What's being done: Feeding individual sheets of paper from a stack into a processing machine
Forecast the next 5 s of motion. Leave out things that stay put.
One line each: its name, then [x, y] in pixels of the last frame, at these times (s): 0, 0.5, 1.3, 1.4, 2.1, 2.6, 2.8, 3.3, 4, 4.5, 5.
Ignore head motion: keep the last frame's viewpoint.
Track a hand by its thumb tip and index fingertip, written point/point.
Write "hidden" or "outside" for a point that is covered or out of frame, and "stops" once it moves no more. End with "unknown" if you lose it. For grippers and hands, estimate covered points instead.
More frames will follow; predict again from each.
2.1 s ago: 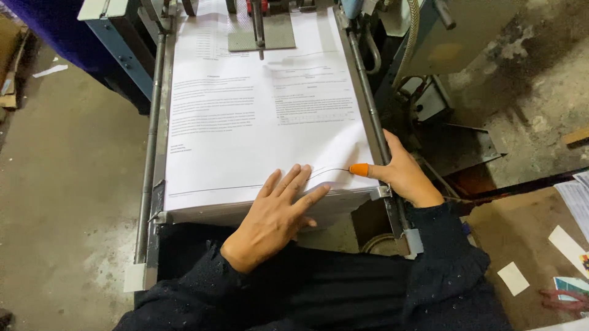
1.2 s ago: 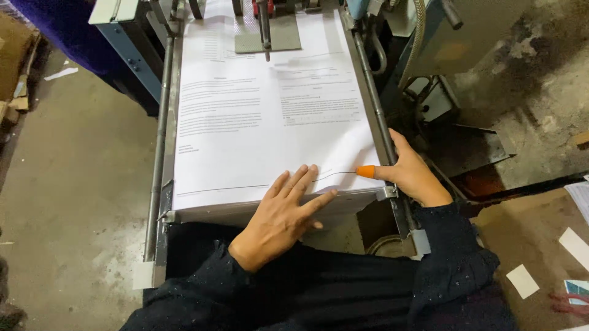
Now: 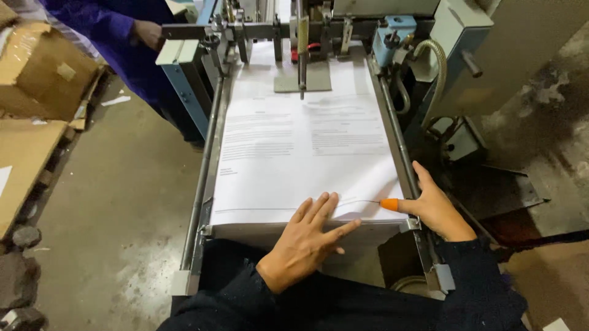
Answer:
left hand: [343, 246]/[359, 220] [341, 247]/[357, 218] [347, 252]/[352, 218] [346, 249]/[353, 215] [345, 260]/[358, 220] stops
right hand: [385, 202]/[414, 162] [386, 204]/[405, 165] [387, 204]/[398, 165] [391, 204]/[412, 164] [372, 201]/[404, 163] [385, 204]/[411, 161] [372, 203]/[405, 162] stops

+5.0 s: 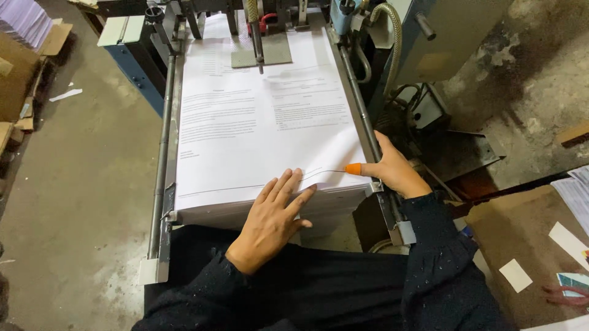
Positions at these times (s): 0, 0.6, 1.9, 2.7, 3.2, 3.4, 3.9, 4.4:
right hand: [338, 168]/[366, 130] [339, 169]/[368, 130] [340, 169]/[367, 130] [339, 169]/[365, 131] [339, 168]/[369, 132] [352, 170]/[376, 131] [343, 168]/[368, 133] [340, 167]/[367, 133]

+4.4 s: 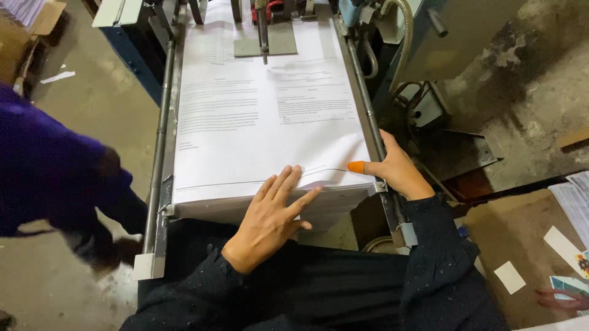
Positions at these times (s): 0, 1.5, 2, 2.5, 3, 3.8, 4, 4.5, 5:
printed white paper sheet: [269, 110] [268, 111] [269, 110] [269, 110] [269, 110] [267, 95] [268, 97] [268, 110] [269, 109]
right hand: [343, 165]/[371, 130] [349, 170]/[374, 128] [354, 172]/[376, 127] [345, 168]/[370, 130] [348, 168]/[369, 130] [361, 163]/[381, 132] [355, 166]/[375, 130] [353, 171]/[375, 127] [362, 170]/[384, 130]

